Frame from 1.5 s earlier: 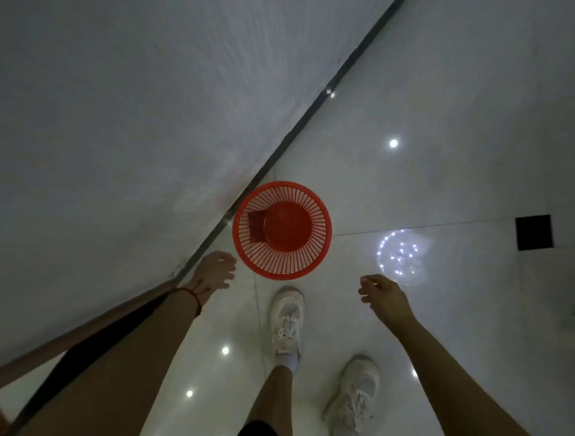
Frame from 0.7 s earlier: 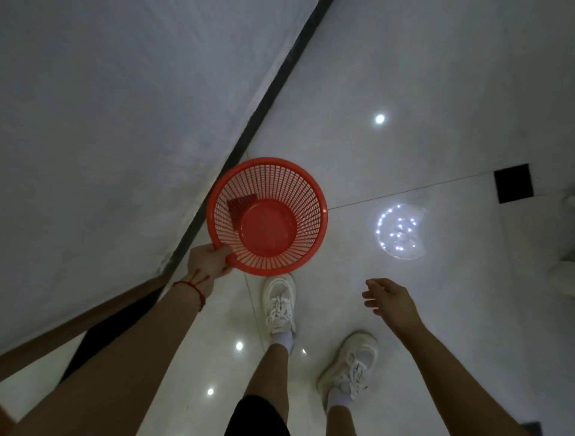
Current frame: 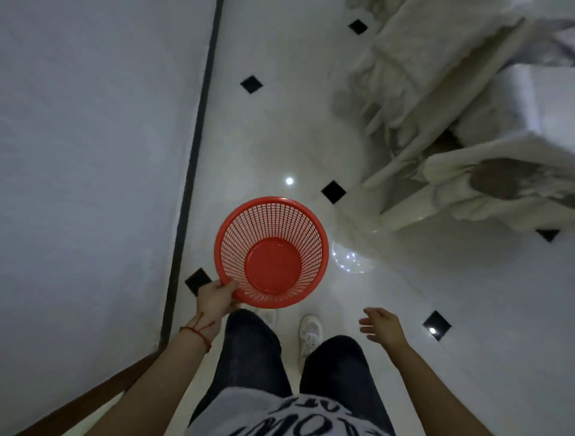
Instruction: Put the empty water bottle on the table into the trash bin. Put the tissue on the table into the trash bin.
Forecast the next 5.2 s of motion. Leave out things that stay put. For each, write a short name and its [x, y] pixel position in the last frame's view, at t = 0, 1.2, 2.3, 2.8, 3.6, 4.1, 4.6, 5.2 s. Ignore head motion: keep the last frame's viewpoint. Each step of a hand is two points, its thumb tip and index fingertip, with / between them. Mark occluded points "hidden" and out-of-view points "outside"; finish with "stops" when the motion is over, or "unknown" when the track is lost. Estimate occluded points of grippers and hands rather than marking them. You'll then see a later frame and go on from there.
red plastic mesh trash bin: [271, 253] outside outside outside outside outside [475, 177] [452, 149]
empty clear water bottle: hidden outside outside outside outside outside [489, 177] [458, 150]
left hand: [239, 279]/[241, 283] [563, 346]/[566, 354] outside outside outside outside [493, 222]/[481, 219] [458, 184]/[455, 185]
right hand: [366, 310]/[361, 313] outside outside outside outside outside outside outside/[569, 43]

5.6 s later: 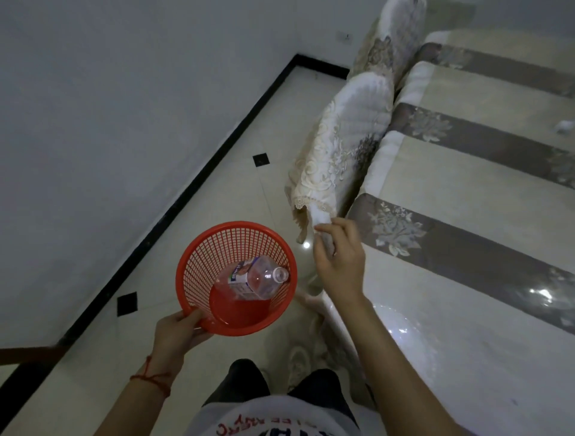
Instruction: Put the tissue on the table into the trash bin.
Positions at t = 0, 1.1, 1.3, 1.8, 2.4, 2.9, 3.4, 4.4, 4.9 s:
red plastic mesh trash bin: [236, 278] [158, 162] [185, 129] [236, 36] outside outside outside outside outside
empty clear water bottle: [253, 279] [168, 165] [193, 132] [245, 39] outside outside outside outside outside
folded white tissue: [321, 218] [146, 150] [174, 119] [229, 27] outside outside outside outside outside
left hand: [204, 311]/[210, 310] [129, 177]/[132, 178] [158, 143]/[160, 141] [215, 47]/[216, 46] outside outside outside outside outside
right hand: [317, 236]/[317, 229] [216, 148]/[224, 139] [247, 126]/[254, 120] [295, 51]/[302, 48] [340, 12]/[348, 14] outside outside [555, 4]/[567, 9] outside

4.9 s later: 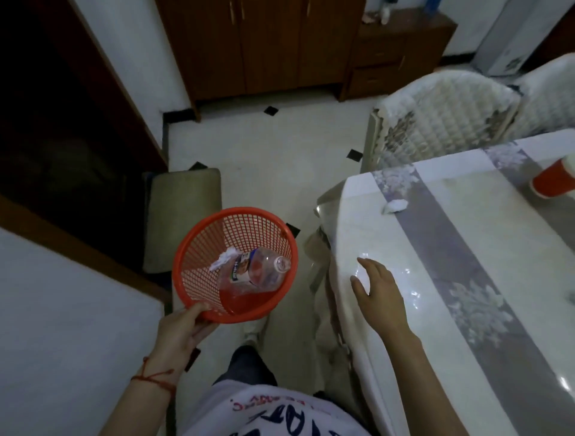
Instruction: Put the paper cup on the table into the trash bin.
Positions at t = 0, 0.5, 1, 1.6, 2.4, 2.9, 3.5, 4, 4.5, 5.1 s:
red plastic mesh trash bin: [235, 264] [264, 174] [267, 176] [279, 173] [351, 119] [460, 144] [517, 174] [512, 175] [510, 157] [489, 138]
empty clear water bottle: [255, 271] [277, 183] [278, 184] [283, 178] [367, 138] [460, 167] [516, 193] [513, 194] [513, 176] [498, 154]
folded white tissue: [225, 258] [257, 163] [261, 163] [274, 155] [355, 107] [459, 128] [516, 152] [512, 153] [507, 134] [494, 115]
crumpled white tissue: [395, 206] [391, 198] [364, 191] [255, 178] [330, 148] [418, 170] [466, 187] [461, 188] [461, 174] [457, 154]
small white tissue wad: [571, 297] [571, 297] [571, 297] [571, 297] [571, 297] [571, 297] outside outside [480, 142] [463, 132]
left hand: [213, 302]/[213, 301] [234, 191]/[238, 191] [238, 192]/[240, 189] [244, 182]/[248, 182] [309, 124]/[312, 123] [405, 147]/[409, 148] [461, 170]/[467, 173] [460, 172]/[465, 174] [457, 159]/[463, 160] [445, 141]/[449, 142]
right hand: [353, 277]/[358, 256] [384, 196]/[399, 188] [361, 177]/[357, 176] [289, 151]/[298, 141] [474, 182]/[485, 178] [548, 215]/[561, 212] [573, 292]/outside outside outside [565, 180]/[573, 174]

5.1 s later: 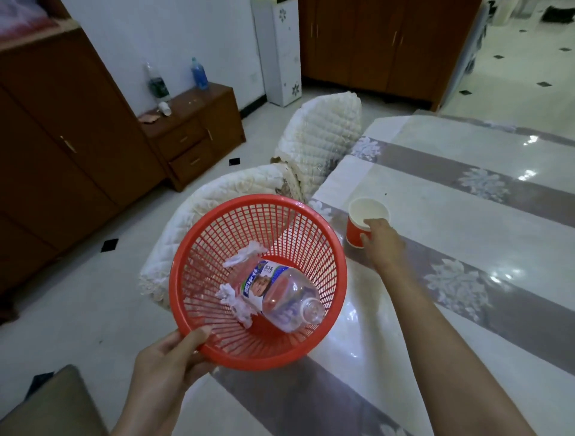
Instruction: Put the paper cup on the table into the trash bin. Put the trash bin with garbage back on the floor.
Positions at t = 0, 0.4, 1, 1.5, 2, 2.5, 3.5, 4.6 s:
red plastic mesh trash bin: [258, 281] [257, 287] [185, 326] outside outside outside [86, 177] [220, 90]
empty clear water bottle: [278, 293] [276, 300] [227, 354] outside outside outside [86, 185] [221, 96]
crumpled white tissue: [243, 311] [241, 320] [177, 379] outside outside outside [69, 187] [210, 97]
red paper cup: [365, 223] [366, 214] [157, 301] outside outside [4, 293] [91, 175] [220, 92]
left hand: [208, 329]/[214, 325] [211, 332]/[214, 329] [135, 388]/[141, 385] outside outside outside [62, 186]/[61, 183] [205, 91]/[206, 92]
right hand: [364, 235]/[366, 222] [366, 230]/[370, 230] [160, 333]/[148, 291] [9, 360]/[38, 324] outside [51, 299]/[45, 301] [127, 198]/[134, 201] [248, 142]/[244, 138]

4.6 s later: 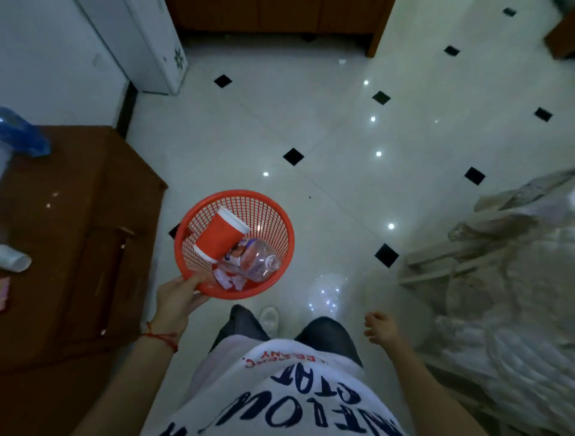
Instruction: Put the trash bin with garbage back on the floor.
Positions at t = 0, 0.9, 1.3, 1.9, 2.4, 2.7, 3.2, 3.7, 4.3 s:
red plastic mesh trash bin: [234, 244] [370, 72] [456, 24] outside outside outside outside outside outside
empty clear water bottle: [252, 259] [379, 88] [459, 38] outside outside outside outside outside outside
crumpled white tissue: [230, 280] [363, 94] [440, 37] [569, 29] outside outside outside outside outside
red paper cup: [221, 235] [365, 64] [453, 13] outside outside outside outside outside outside
left hand: [207, 273]/[206, 269] [349, 81]/[349, 81] [433, 24]/[434, 23] [565, 10]/[564, 10] outside outside outside outside outside
right hand: [366, 320]/[365, 325] [435, 155]/[436, 150] [479, 146]/[476, 139] [566, 136]/[571, 127] outside outside outside outside outside

